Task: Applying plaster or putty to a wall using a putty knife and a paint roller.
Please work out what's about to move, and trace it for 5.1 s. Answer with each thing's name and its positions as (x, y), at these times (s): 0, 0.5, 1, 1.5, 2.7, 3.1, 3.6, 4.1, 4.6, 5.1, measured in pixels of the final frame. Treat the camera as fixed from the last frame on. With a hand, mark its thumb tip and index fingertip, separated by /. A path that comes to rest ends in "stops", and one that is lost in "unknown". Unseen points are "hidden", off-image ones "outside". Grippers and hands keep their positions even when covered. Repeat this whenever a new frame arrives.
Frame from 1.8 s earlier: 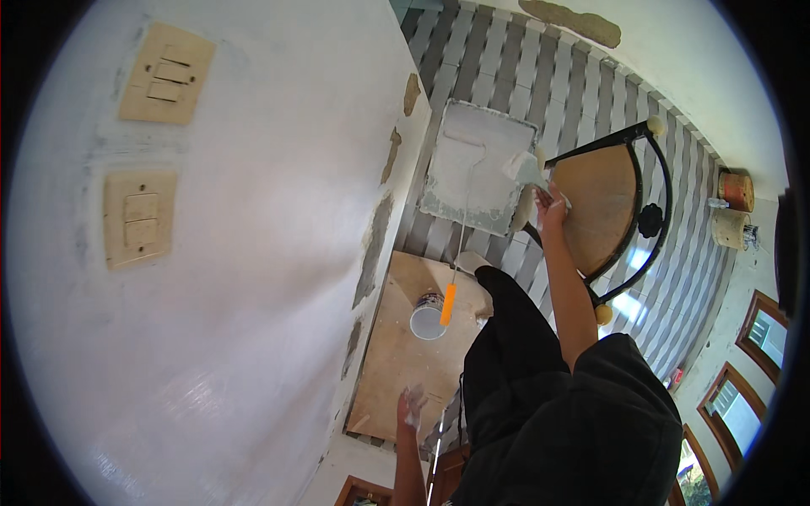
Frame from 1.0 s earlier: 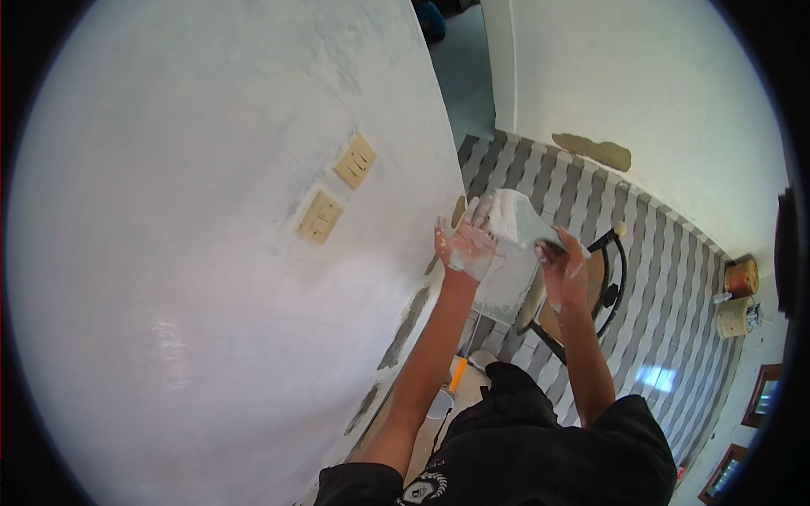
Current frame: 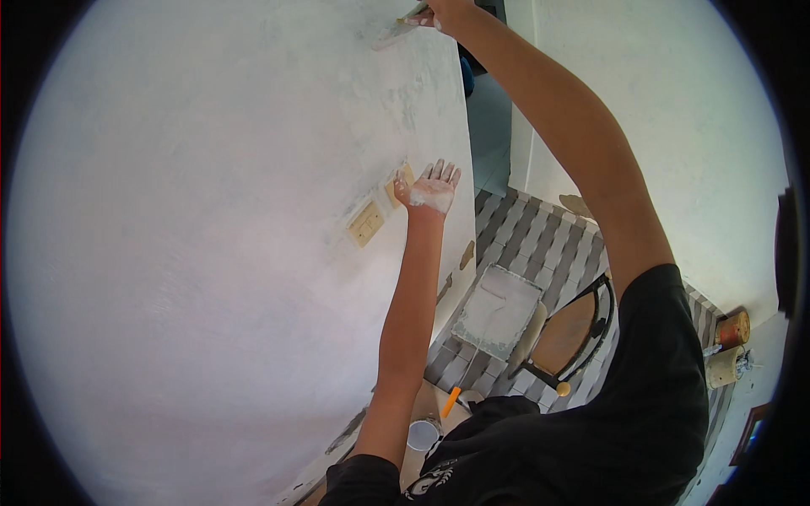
wide gray-green paintbrush: (402, 24) outside (411, 73) (391, 6) (452, 91) (413, 48) (420, 25) (439, 130) (380, 14) (372, 68)
left hand: (398, 168)/(433, 165) (396, 143)/(427, 143) (387, 145)/(419, 146) (385, 139)/(418, 142) (420, 138)/(441, 141) (387, 146)/(410, 144) (380, 214)/(408, 195) (363, 274)/(388, 252) (325, 325)/(346, 301) unknown
right hand: outside/(422, 0) outside (410, 41)/(418, 48) outside (458, 63)/(460, 70) outside/(414, 9) (449, 19)/(441, 22) (448, 120)/(444, 123) outside/(399, 1) (398, 64)/(396, 69)

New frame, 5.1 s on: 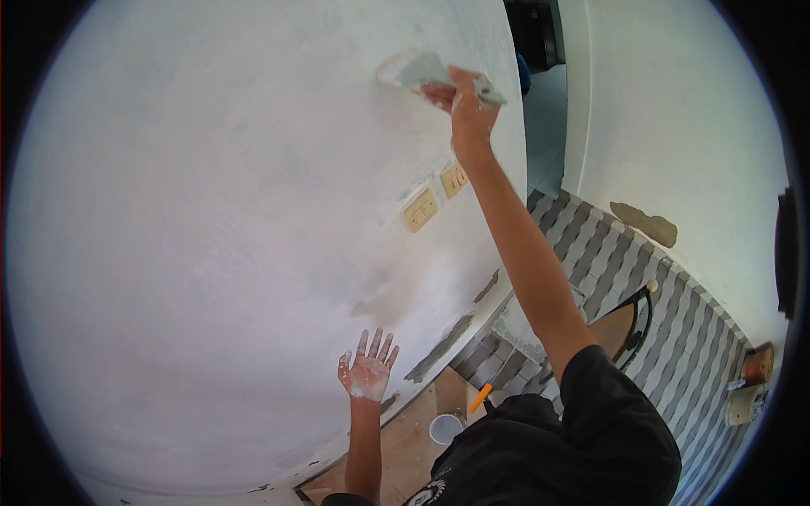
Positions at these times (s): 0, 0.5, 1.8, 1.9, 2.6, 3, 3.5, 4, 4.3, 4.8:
wide gray-green paintbrush: (428, 72) (398, 48) (544, 215) (559, 256) (562, 293) (562, 293) (576, 314) (578, 310) (572, 307) (499, 325)
right hand: (454, 70)/(452, 73) (422, 13)/(429, 27) (571, 224)/(562, 219) (576, 262)/(568, 260) (562, 296)/(564, 292) (563, 295)/(565, 292) (588, 318)/(583, 321) (592, 321)/(584, 322) (589, 317)/(578, 314) (530, 331)/(516, 329)

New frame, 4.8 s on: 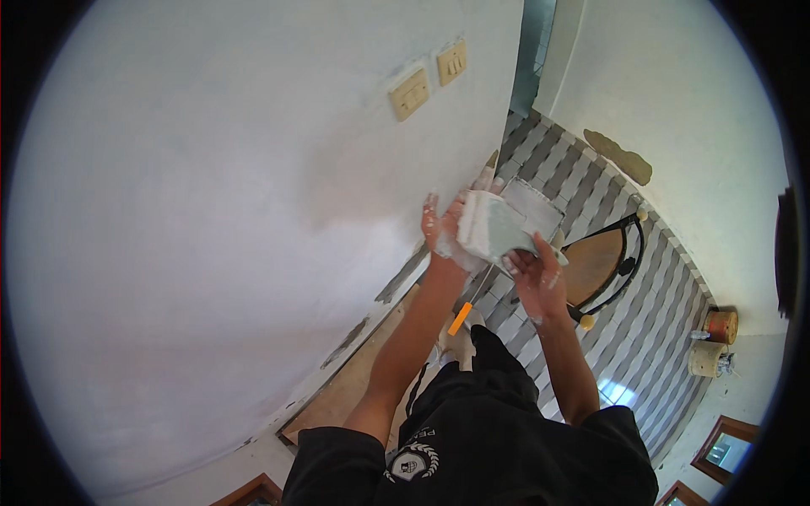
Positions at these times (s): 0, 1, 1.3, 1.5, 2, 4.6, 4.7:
wide gray-green paintbrush: (505, 231) outside outside outside (345, 38) (292, 77) (270, 28)
right hand: (542, 239)/(523, 237) outside unknown

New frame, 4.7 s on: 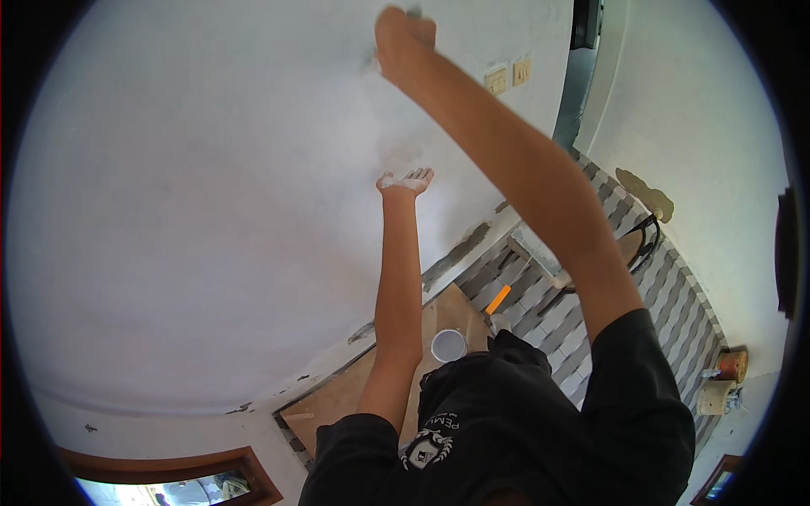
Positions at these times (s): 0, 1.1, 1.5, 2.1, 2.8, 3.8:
wide gray-green paintbrush: (378, 53) (435, 132) (425, 68) (473, 126) (471, 77) (586, 219)
left hand: (392, 173)/(414, 171) (389, 189)/(409, 188) unknown
right hand: (399, 19)/(391, 30) (451, 124)/(452, 125) (447, 71)/(448, 69) (493, 126)/(492, 128) (492, 89)/(495, 91) (586, 219)/(588, 218)

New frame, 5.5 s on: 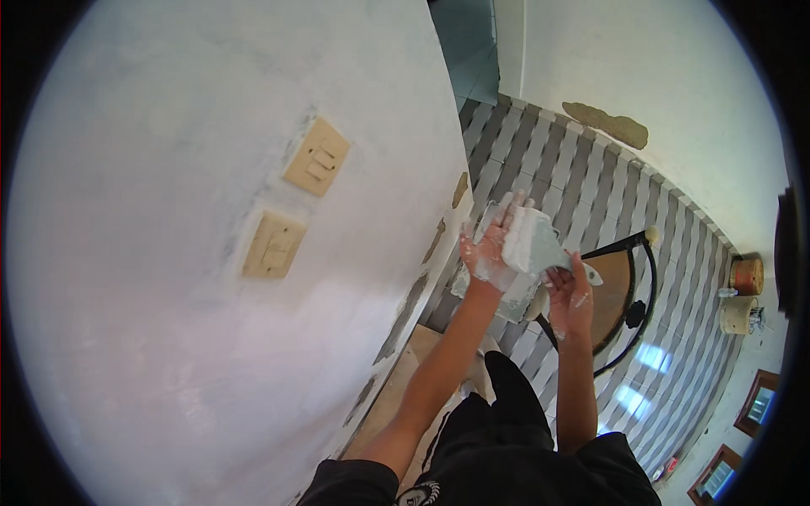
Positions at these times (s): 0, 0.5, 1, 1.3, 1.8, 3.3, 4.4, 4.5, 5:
wide gray-green paintbrush: (545, 247) (427, 191) (418, 194) (435, 193) (286, 179) (238, 150) (167, 220) (165, 224) (200, 256)
left hand: (466, 221)/(513, 195) (372, 230)/(403, 203) (370, 257)/(397, 232) (365, 240)/(392, 212) (344, 222)/(371, 193) (336, 243)/(364, 216) (325, 246)/(351, 217) stops
right hand: (580, 262)/(565, 253) (465, 199)/(451, 196) (451, 205)/(441, 199) (481, 208)/(468, 201) (349, 167)/(346, 161) (243, 108)/(261, 116) (146, 170)/(171, 176) (151, 174)/(176, 177) (164, 214)/(196, 200)

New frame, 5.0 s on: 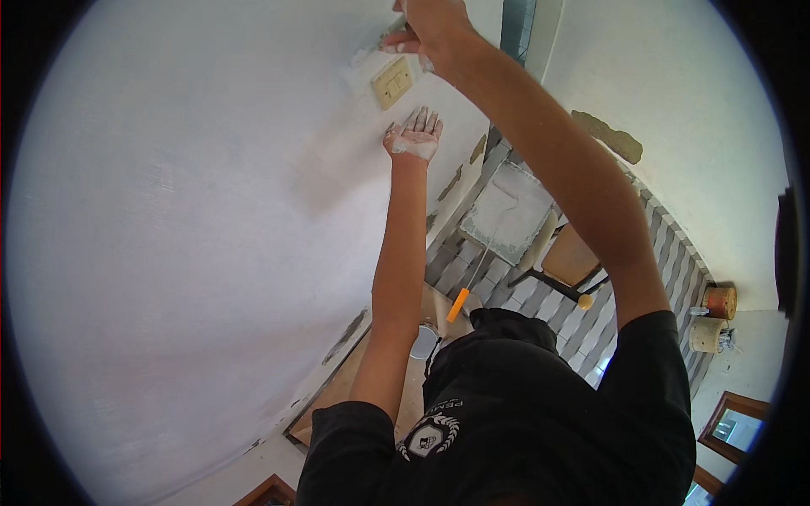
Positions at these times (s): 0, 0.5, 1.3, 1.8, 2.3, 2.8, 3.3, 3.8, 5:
wide gray-green paintbrush: (383, 38) (391, 45) (449, 6) (417, 0) (415, 4) outside outside (497, 41) (443, 87)
right hand: outside/(404, 11) (407, 15)/(404, 29) outside outside outside outside outside (528, 51)/(517, 44) (468, 100)/(461, 97)

